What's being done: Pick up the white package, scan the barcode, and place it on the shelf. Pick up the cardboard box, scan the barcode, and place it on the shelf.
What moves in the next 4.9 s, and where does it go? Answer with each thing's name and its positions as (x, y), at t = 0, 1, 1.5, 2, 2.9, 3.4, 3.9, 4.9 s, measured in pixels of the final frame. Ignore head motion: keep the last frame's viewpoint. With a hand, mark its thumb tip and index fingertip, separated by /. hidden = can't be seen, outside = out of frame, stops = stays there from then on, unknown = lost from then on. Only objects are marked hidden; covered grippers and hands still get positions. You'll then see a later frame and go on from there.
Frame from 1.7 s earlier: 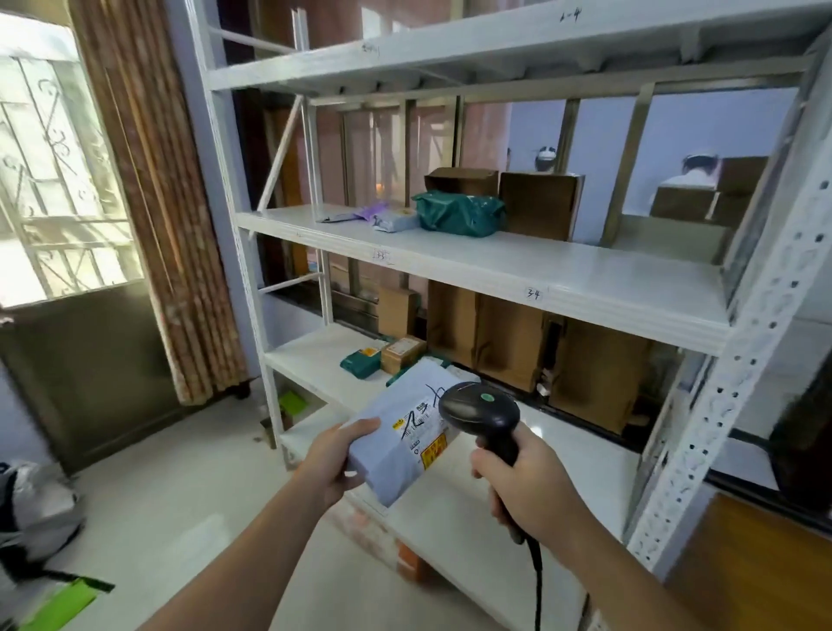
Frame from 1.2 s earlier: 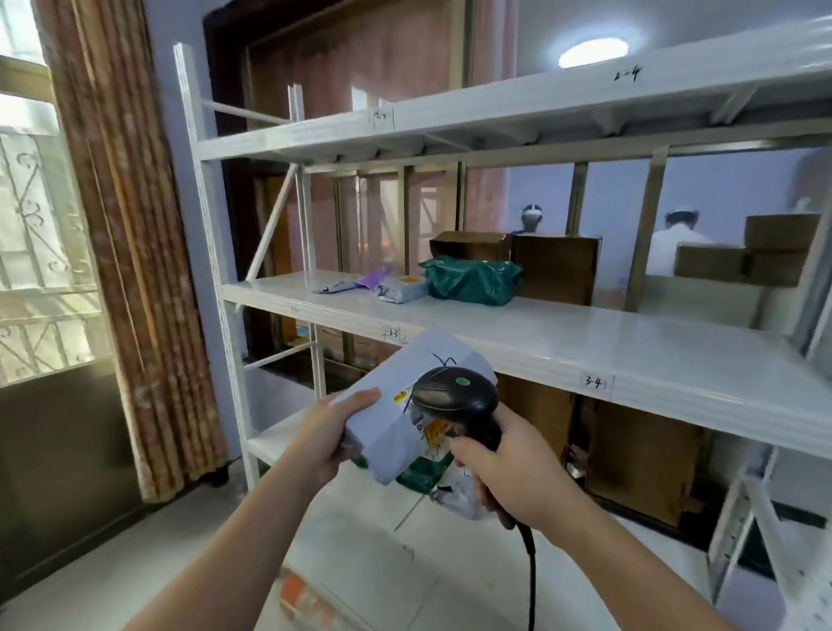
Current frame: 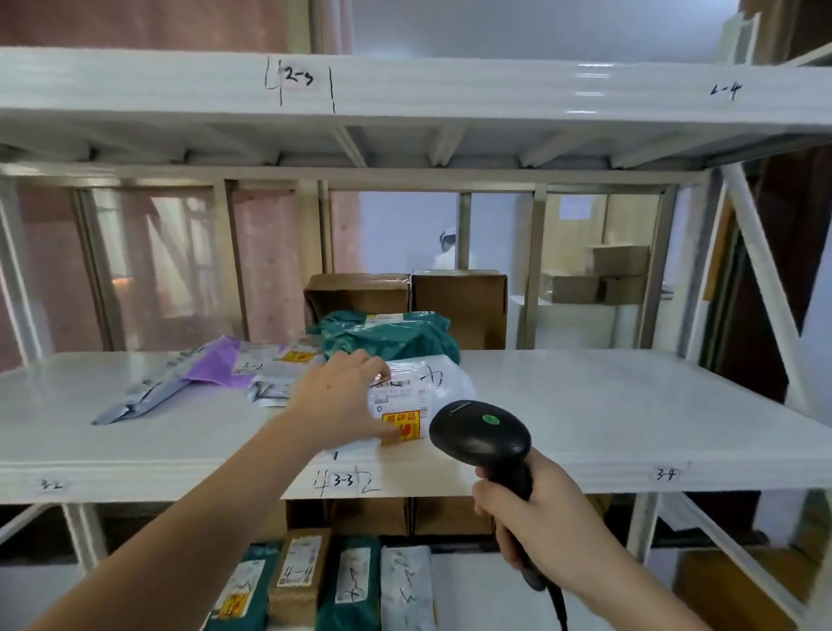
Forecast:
black barcode scanner: (486, 444) (673, 504) outside outside outside outside outside outside
white plastic package: (406, 399) (383, 383) stops
left hand: (407, 425)/(390, 373) (550, 441)/(536, 389) outside outside outside outside outside outside
right hand: (479, 486)/(483, 484) (668, 552)/(672, 551) outside outside outside outside outside outside

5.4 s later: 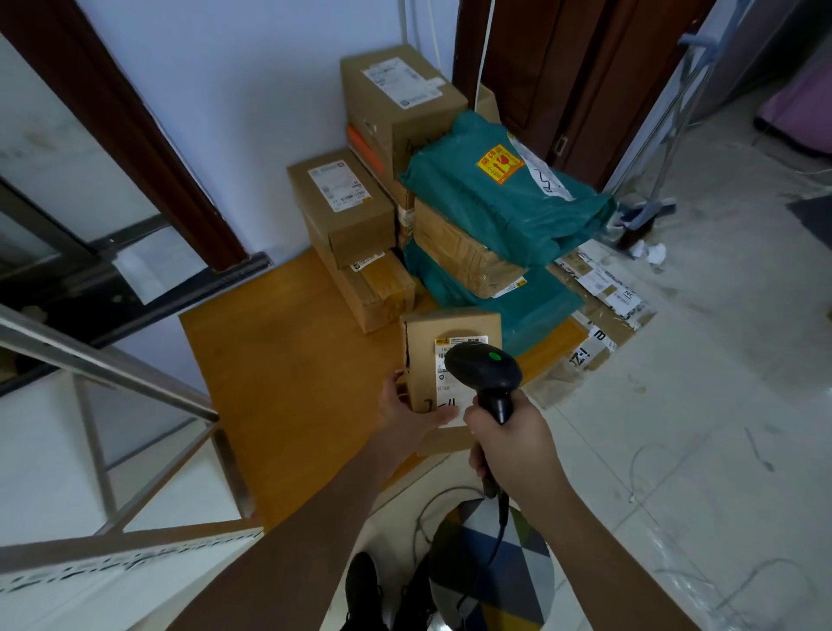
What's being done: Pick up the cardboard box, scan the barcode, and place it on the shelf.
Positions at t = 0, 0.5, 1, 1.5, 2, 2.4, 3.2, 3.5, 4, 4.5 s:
black barcode scanner: (485, 373) (435, 459) outside hidden hidden hidden hidden hidden hidden hidden
cardboard box marked 2-4: (449, 376) (381, 419) outside outside hidden hidden hidden hidden hidden hidden
left hand: (465, 408)/(408, 369) (394, 459)/(335, 404) outside/(128, 545) outside unknown
right hand: (468, 413)/(474, 413) (420, 510)/(420, 498) outside unknown

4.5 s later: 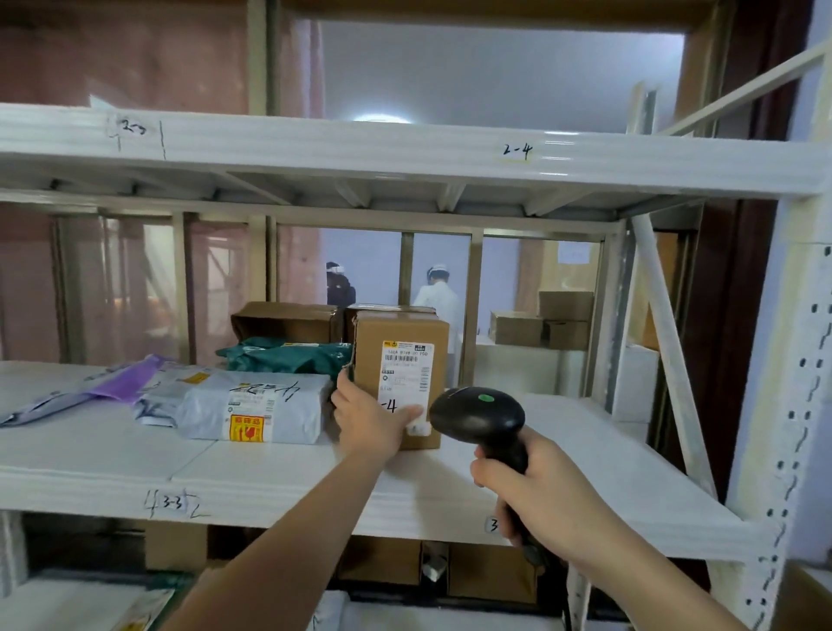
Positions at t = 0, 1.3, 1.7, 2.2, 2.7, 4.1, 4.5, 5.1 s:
black barcode scanner: (481, 423) (461, 434) (634, 525) outside outside outside outside outside
cardboard box marked 2-4: (399, 380) (388, 358) stops
left hand: (417, 407)/(338, 372) (413, 396)/(374, 388) (594, 503)/(587, 484) outside outside outside/(817, 629) outside outside
right hand: (476, 461)/(474, 457) (456, 470)/(457, 465) (622, 571)/(627, 566) outside outside outside outside outside

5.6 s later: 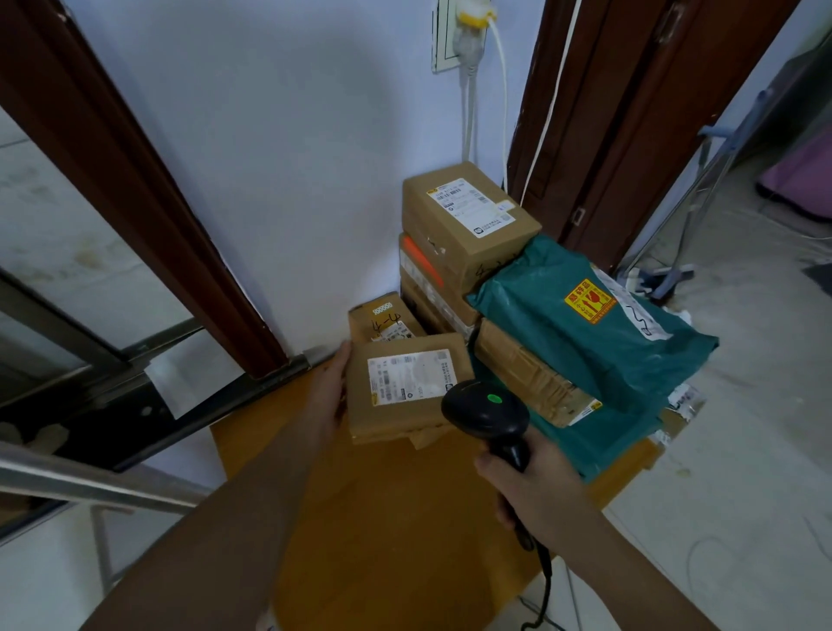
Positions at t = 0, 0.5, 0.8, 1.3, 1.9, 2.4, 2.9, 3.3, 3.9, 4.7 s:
black barcode scanner: (489, 416) (465, 407) (471, 409) (460, 430) (470, 545) outside hidden hidden hidden hidden
cardboard box with white label: (410, 386) (411, 383) (409, 381) (414, 424) (404, 474) outside hidden hidden hidden hidden
left hand: (356, 339)/(369, 354) (398, 414)/(376, 429) (414, 394)/(382, 396) (411, 446)/(371, 404) (387, 491)/(351, 439) outside unknown
right hand: (473, 457)/(481, 452) (454, 447)/(460, 444) (457, 450)/(463, 446) (452, 480)/(457, 480) (464, 615)/(467, 596) outside unknown

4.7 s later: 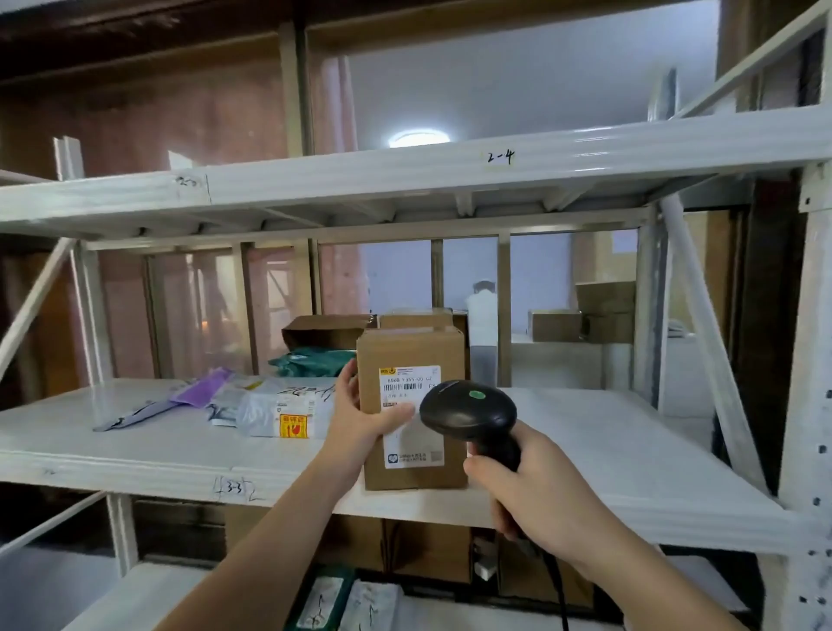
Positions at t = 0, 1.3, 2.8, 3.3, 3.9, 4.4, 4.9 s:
black barcode scanner: (472, 418) (472, 413) outside outside outside outside outside
cardboard box with white label: (413, 407) (367, 364) hidden hidden hidden hidden hidden
left hand: (418, 402)/(359, 360) (445, 389)/(371, 351) outside outside outside unknown
right hand: (469, 457)/(468, 455) (472, 450)/(472, 448) outside outside outside outside outside

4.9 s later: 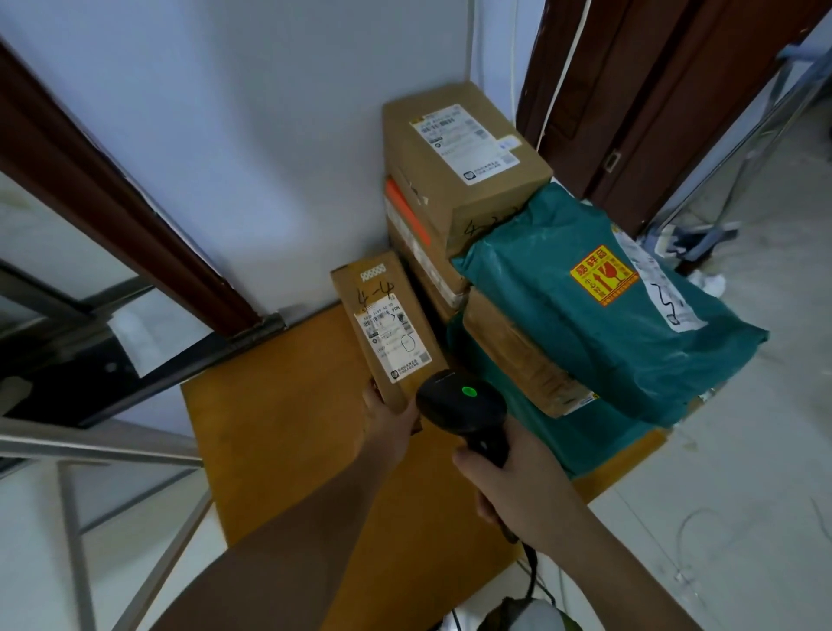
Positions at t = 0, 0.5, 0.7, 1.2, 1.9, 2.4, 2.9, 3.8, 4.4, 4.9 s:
black barcode scanner: (465, 410) (460, 397) (443, 400) (412, 452) (358, 596) outside outside hidden hidden hidden
long cardboard box marked 4-4: (391, 333) (400, 353) (409, 384) (406, 406) (385, 438) (384, 444) (381, 492) outside hidden hidden
left hand: (422, 399)/(383, 376) (427, 420)/(380, 388) (421, 461)/(369, 414) (412, 508)/(353, 447) outside/(312, 529) outside/(290, 581) outside unknown
right hand: (451, 451)/(462, 445) (443, 435)/(452, 428) (430, 446)/(435, 437) (396, 496)/(402, 492) outside outside outside unknown

